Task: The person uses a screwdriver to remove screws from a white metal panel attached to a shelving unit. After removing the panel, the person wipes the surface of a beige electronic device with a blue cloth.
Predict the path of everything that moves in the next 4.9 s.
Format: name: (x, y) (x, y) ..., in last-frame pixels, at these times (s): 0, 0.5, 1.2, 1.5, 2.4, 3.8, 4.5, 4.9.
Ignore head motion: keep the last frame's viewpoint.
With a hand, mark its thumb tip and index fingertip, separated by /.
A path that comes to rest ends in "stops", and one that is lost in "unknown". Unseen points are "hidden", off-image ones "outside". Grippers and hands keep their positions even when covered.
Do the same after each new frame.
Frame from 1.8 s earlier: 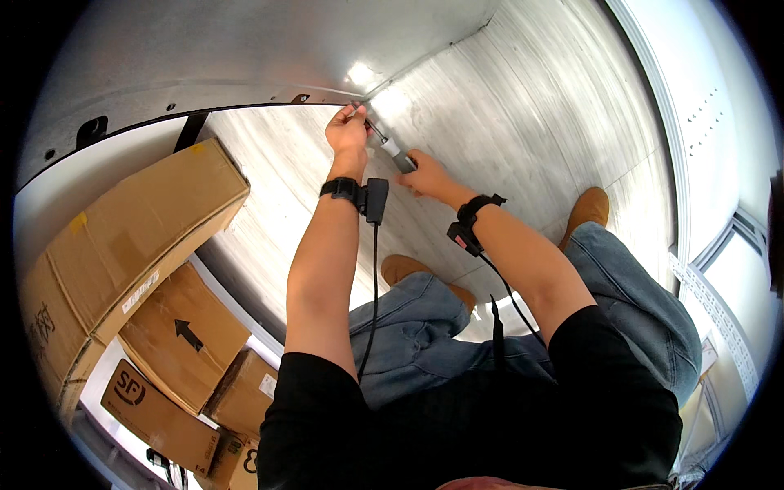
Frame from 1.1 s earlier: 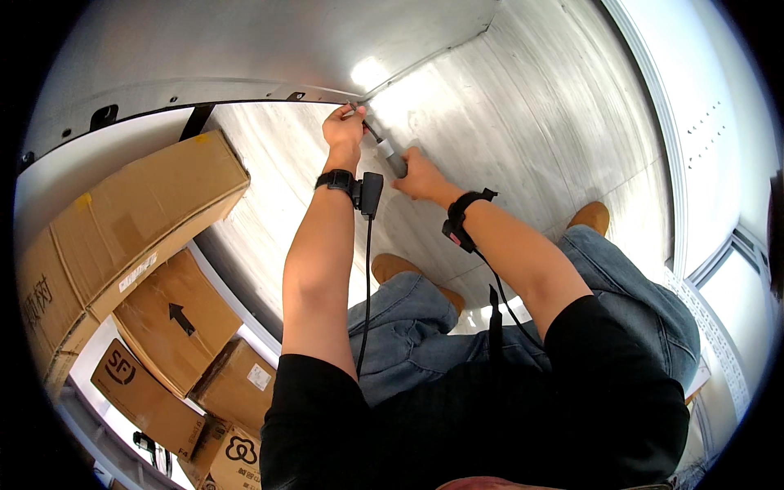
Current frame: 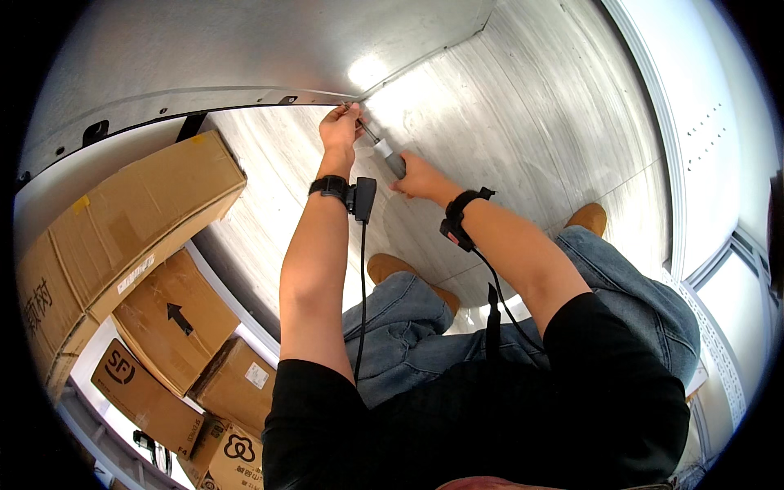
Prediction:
grey-handled screwdriver: (383, 148) (381, 151) (410, 149) (506, 119) (623, 176) (490, 133) (415, 120) (416, 119)
small metal screw: hidden hidden (379, 95) (499, 47) (667, 114) hidden hidden hidden
left hand: (355, 107)/(352, 106) (351, 111)/(352, 105) (375, 96)/(384, 92) (498, 43)/(503, 42) (661, 115)/(659, 111) (462, 77)/(472, 81) (386, 82)/(392, 80) (387, 81)/(394, 78)
right hand: (392, 186)/(395, 166) (395, 187)/(393, 170) (421, 186)/(421, 171) (499, 146)/(501, 141) (613, 186)/(609, 184) (491, 155)/(487, 155) (426, 141)/(422, 144) (429, 136)/(424, 142)

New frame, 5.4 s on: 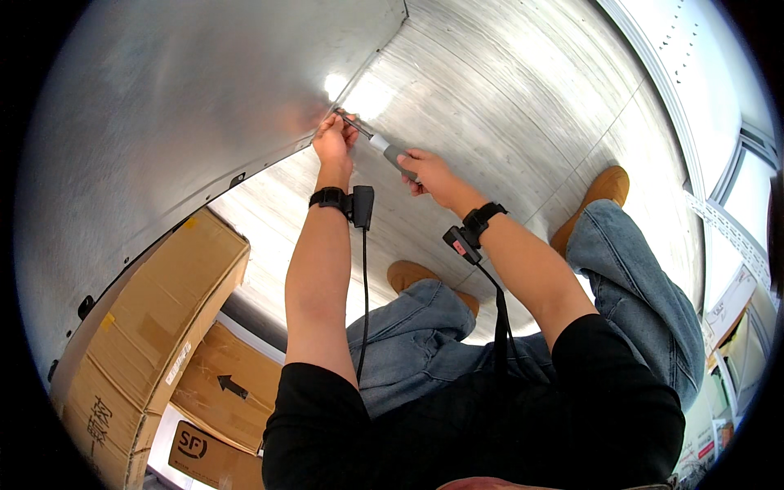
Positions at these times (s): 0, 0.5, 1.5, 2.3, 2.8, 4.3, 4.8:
grey-handled screwdriver: (380, 145) (377, 147) (378, 151) (378, 150) (378, 150) (444, 103) (708, 34)
small metal screw: (337, 109) (334, 112) (335, 113) (336, 113) (334, 115) (378, 79) outside
left hand: (337, 116)/(342, 111) (345, 116)/(343, 115) (343, 116)/(344, 115) (342, 114)/(343, 114) (342, 117)/(343, 116) (379, 73)/(390, 72) outside
right hand: (399, 157)/(397, 162) (395, 171)/(402, 151) (394, 169)/(396, 160) (396, 169)/(396, 160) (395, 168)/(399, 156) (459, 114)/(460, 114) unknown

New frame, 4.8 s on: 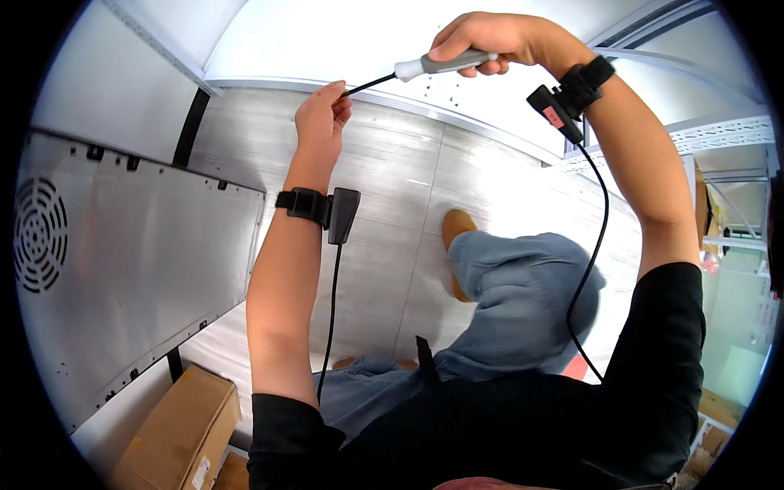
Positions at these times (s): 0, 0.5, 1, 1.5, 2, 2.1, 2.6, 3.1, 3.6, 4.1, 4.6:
grey-handled screwdriver: (410, 70) (479, 108) (469, 125) (465, 126) (465, 127) (466, 127) (457, 126) (345, 173) (299, 200) (295, 237) (295, 238)
small metal screw: (342, 94) (424, 98) (428, 107) (426, 108) (426, 108) (427, 108) (422, 111) hidden hidden hidden hidden
left hand: (338, 86)/(342, 85) (425, 105)/(421, 104) (431, 111)/(426, 103) (428, 112)/(423, 109) (430, 113)/(423, 108) (430, 113)/(423, 109) (422, 115)/(415, 110) (300, 182)/(307, 171) (272, 220)/(278, 210) (264, 230)/(266, 225) (261, 230)/(264, 225)
right hand: (431, 61)/(441, 62) (496, 114)/(483, 119) (484, 133)/(473, 133) (479, 135)/(468, 136) (480, 136)/(469, 136) (480, 136)/(469, 136) (471, 134)/(460, 134) (364, 171)/(362, 174) (310, 197)/(321, 192) (305, 236)/(310, 245) (304, 237)/(308, 247)

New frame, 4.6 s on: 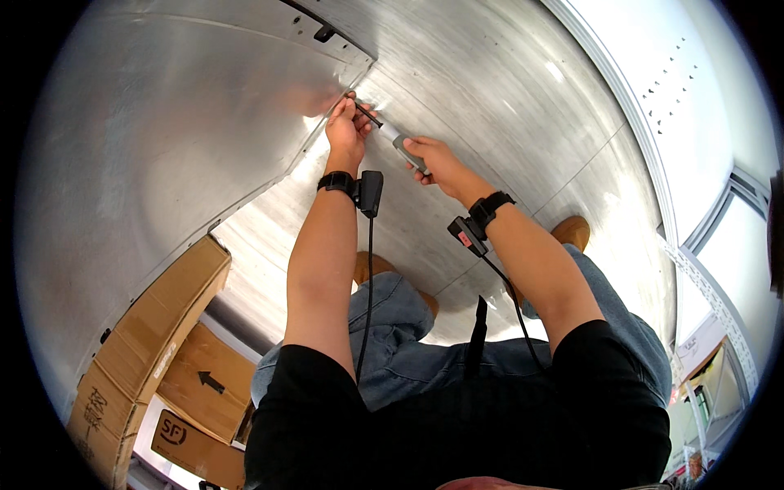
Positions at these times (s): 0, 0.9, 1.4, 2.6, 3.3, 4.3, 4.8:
grey-handled screwdriver: (391, 134) (385, 135) (384, 137) (385, 139) (382, 142) (384, 144) (402, 156)
right hand: (406, 140)/(401, 151) (393, 158)/(403, 143) (396, 168)/(402, 144) (398, 176)/(405, 149) (396, 179)/(400, 159) (396, 184)/(401, 158) (420, 190)/(415, 167)

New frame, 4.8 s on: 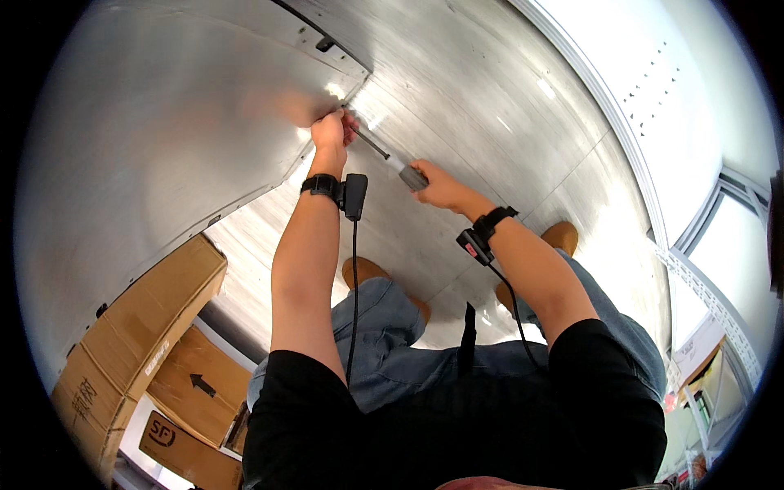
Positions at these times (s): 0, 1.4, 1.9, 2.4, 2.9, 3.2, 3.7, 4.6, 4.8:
grey-handled screwdriver: (396, 164) hidden hidden hidden hidden hidden hidden hidden (752, 117)
vented metal panel: (149, 135) (125, 144) (145, 143) (163, 88) outside hidden hidden hidden hidden
left hand: (342, 110)/(349, 112) (171, 158)/(187, 146) (191, 143)/(206, 131) (280, 126)/(298, 121) (531, 78)/(531, 83) (588, 78)/(585, 77) (556, 3)/(561, 3) outside outside

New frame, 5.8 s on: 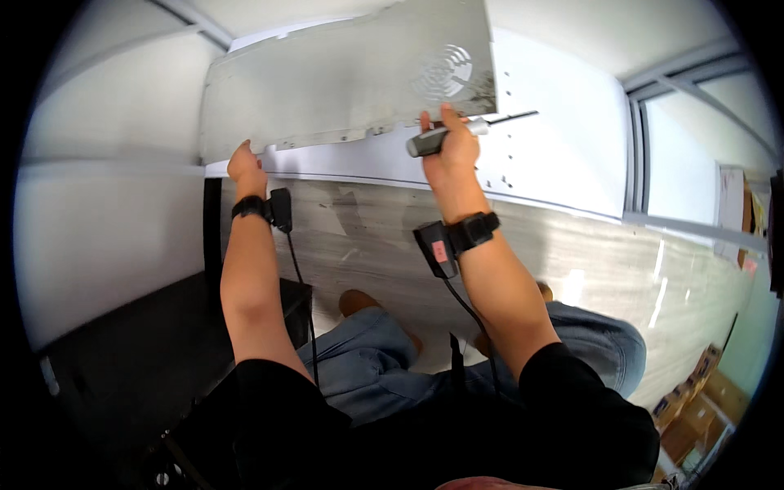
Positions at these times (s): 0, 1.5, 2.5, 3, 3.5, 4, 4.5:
grey-handled screwdriver: (469, 129) (492, 160) (508, 157) (512, 102) (333, 121) hidden hidden
vented metal panel: (349, 83) (371, 80) stops
left hand: (245, 142)/(250, 145) (477, 181)/(471, 176) (481, 181)/(474, 174) (451, 110)/(439, 130) (304, 128)/(316, 123) unknown
right hand: (441, 108)/(454, 118) (482, 176)/(494, 175) (490, 163)/(501, 170) (493, 114)/(488, 99) (350, 172)/(333, 136) unknown

